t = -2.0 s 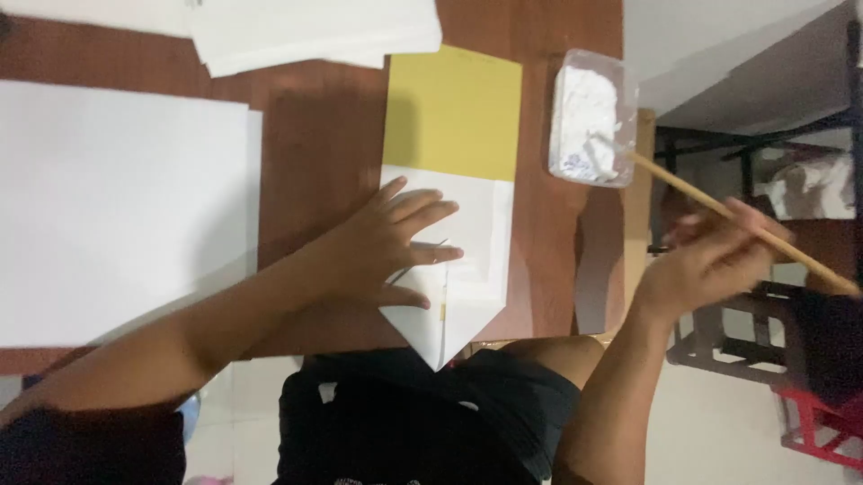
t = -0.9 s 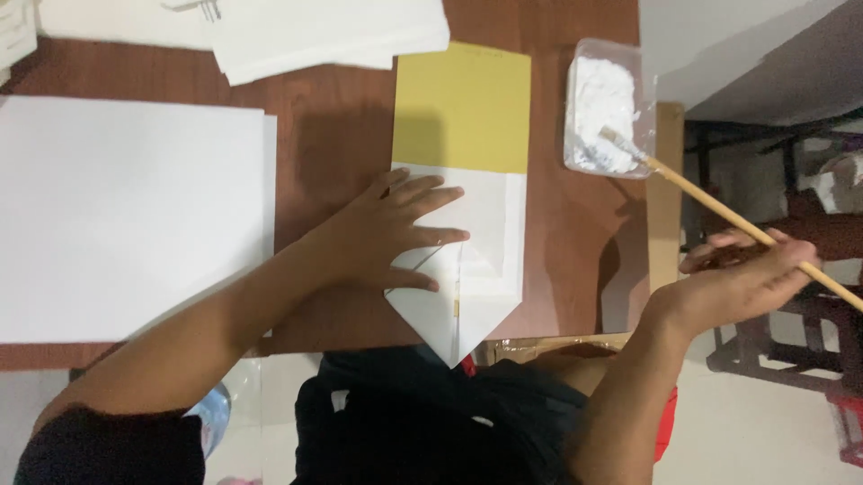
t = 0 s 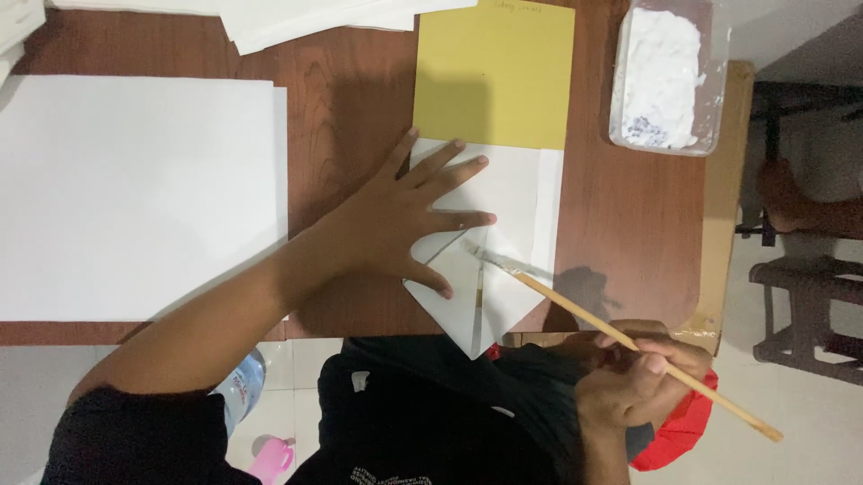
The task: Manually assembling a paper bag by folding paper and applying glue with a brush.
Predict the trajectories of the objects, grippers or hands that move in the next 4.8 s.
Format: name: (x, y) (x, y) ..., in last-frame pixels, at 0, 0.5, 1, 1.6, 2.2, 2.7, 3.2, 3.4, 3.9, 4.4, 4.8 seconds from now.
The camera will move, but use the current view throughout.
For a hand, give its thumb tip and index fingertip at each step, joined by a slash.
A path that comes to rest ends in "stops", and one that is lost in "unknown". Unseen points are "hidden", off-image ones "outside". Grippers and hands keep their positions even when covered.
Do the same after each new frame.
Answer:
long wooden glue brush: (623, 339) (622, 355) (618, 372) (609, 375) (611, 366) (609, 370) (608, 369) (609, 377) (624, 379) (652, 363) (628, 384)
right hand: (664, 358)/(648, 344) (652, 371)/(624, 363) (641, 378)/(610, 363) (624, 382)/(608, 366) (631, 359)/(588, 353) (631, 370)/(586, 370) (624, 366)/(594, 349) (642, 381)/(595, 391) (655, 397)/(638, 382) (687, 367)/(659, 366) (654, 393)/(609, 390)

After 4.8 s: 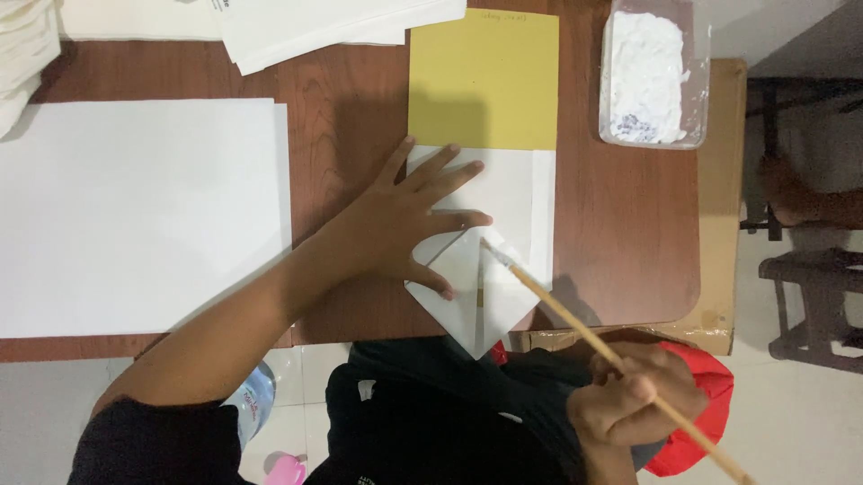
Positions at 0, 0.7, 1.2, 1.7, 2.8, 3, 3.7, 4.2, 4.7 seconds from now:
long wooden glue brush: (616, 362) (604, 379) (631, 382) (646, 376) (692, 170) (680, 174) (682, 167) stops
left hand: (453, 302)/(487, 220) (452, 303)/(487, 219) (453, 302)/(488, 219) (453, 301)/(486, 218) (450, 301)/(487, 222) (446, 305)/(485, 218) (442, 252)/(435, 247) (440, 258)/(432, 253) (442, 258)/(445, 254)
right hand: (650, 377)/(609, 380) (650, 405)/(624, 404) (685, 409)/(670, 393) (690, 387)/(640, 403) (685, 204)/(717, 180) (650, 243)/(713, 203) (562, 338)/(567, 323) (502, 269)/(503, 254) (513, 264)/(504, 265)

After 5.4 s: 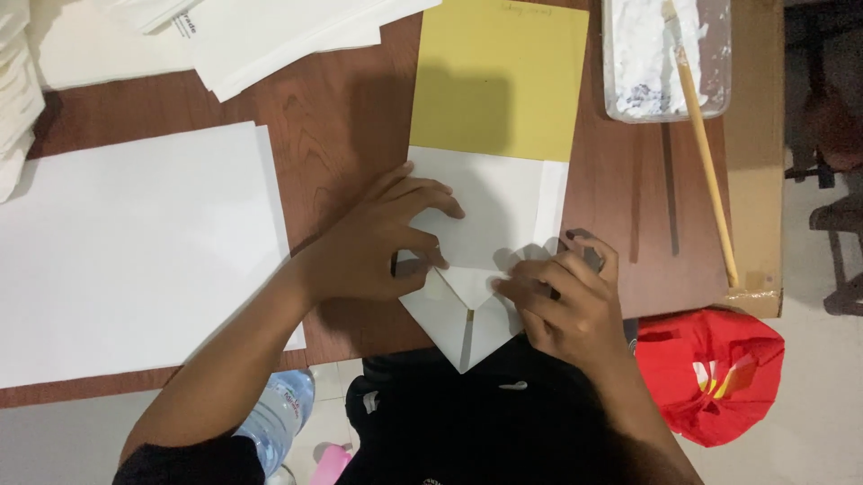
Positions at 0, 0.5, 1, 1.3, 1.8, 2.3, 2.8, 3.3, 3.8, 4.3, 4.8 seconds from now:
long wooden glue brush: (701, 139) (701, 139) (701, 139) (701, 139) (701, 139) (701, 139) (701, 139) (701, 139) (701, 139) (833, 149) (822, 118)
white paper bag with yellow insert: (487, 187) (486, 190) (483, 193) (480, 196) (484, 196) (484, 197) (487, 198) (479, 205) (473, 196) stops
left hand: (428, 273)/(438, 270) (457, 284)/(440, 272) (457, 300)/(436, 273) (460, 297)/(441, 269) (462, 301)/(444, 268) (459, 300)/(465, 275) (446, 272)/(457, 263) (449, 277)/(456, 205) (417, 245)/(436, 191) (441, 247)/(467, 202) (447, 272)/(477, 255)
right hand: (517, 276)/(525, 310) (518, 305)/(513, 322) (483, 343)/(480, 313) (477, 355)/(466, 323) (504, 338)/(498, 312) (508, 325)/(509, 302) (474, 354)/(470, 318) (628, 236)/(643, 213) (715, 207)/(760, 172) outside/(838, 138) (858, 124)/(811, 111)

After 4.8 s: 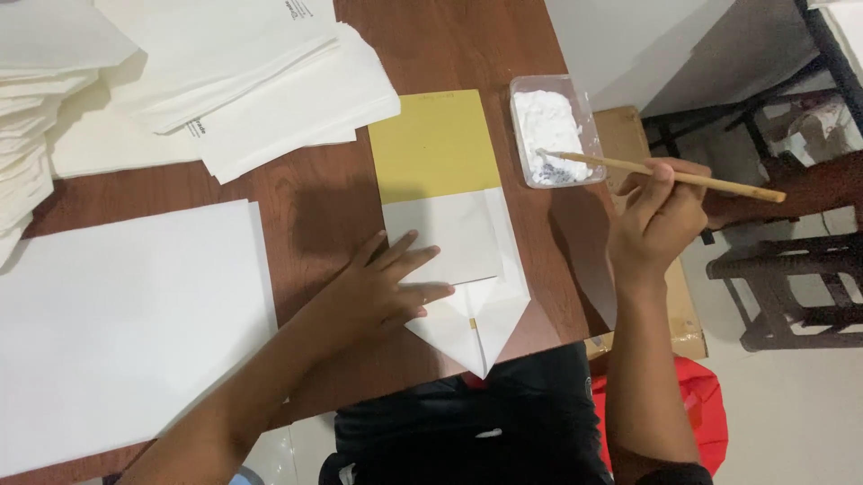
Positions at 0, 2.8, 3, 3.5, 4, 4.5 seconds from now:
long wooden glue brush: (658, 172) (628, 403) (648, 429) (667, 381) (657, 195) (699, 215)
left hand: (424, 309)/(447, 293) (437, 308)/(440, 274) stops
right hand: (668, 168)/(646, 166) (632, 402)/(611, 399) (669, 408)/(651, 422) (677, 340)/(701, 389) (672, 192)/(634, 200) (758, 227)/(710, 211)

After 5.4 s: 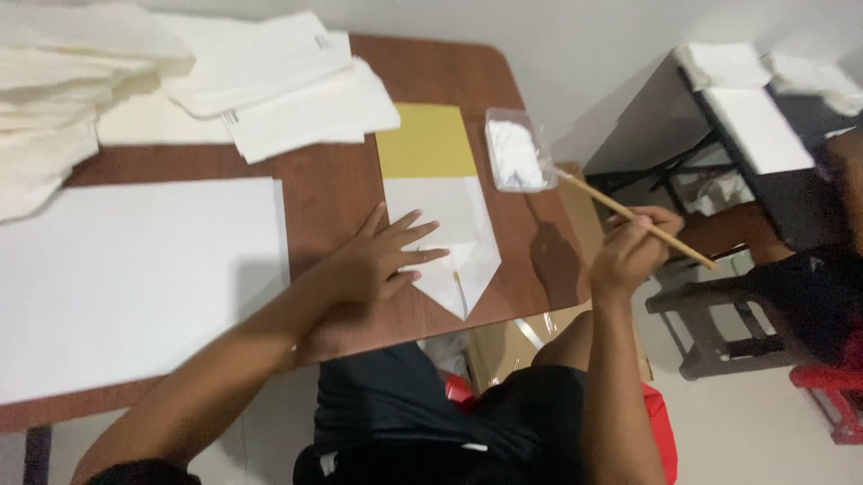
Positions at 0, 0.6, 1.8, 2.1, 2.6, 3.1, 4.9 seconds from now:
long wooden glue brush: (627, 214) (560, 357) (530, 344) (541, 368) (547, 363) (549, 343) (546, 363)
left hand: (418, 277)/(442, 255) (423, 267)/(443, 251) (421, 259)/(442, 250) (422, 258)/(442, 250) (422, 259)/(444, 251) stops
right hand: (651, 217)/(631, 215) (596, 368)/(583, 365) (570, 360)/(557, 354) (591, 394)/(581, 394) (591, 378)/(588, 399) (580, 339)/(574, 362) (594, 375)/(584, 393)

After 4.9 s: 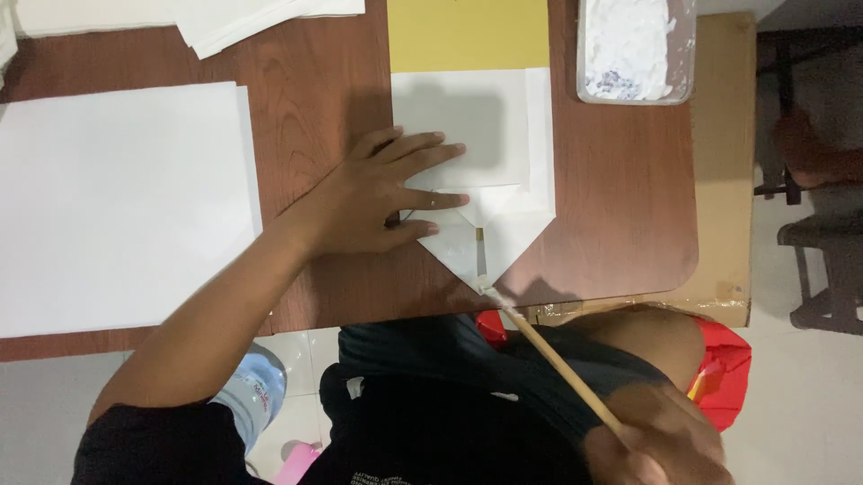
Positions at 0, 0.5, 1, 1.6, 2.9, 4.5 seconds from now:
long wooden glue brush: (576, 387) (575, 389) (610, 386) (600, 381) (694, 342) (622, 380)
right hand: (637, 433)/(617, 441) (627, 408)/(623, 437) (641, 388)/(645, 416) (646, 408)/(625, 409) (737, 349)/(704, 345) (674, 419)/(674, 420)

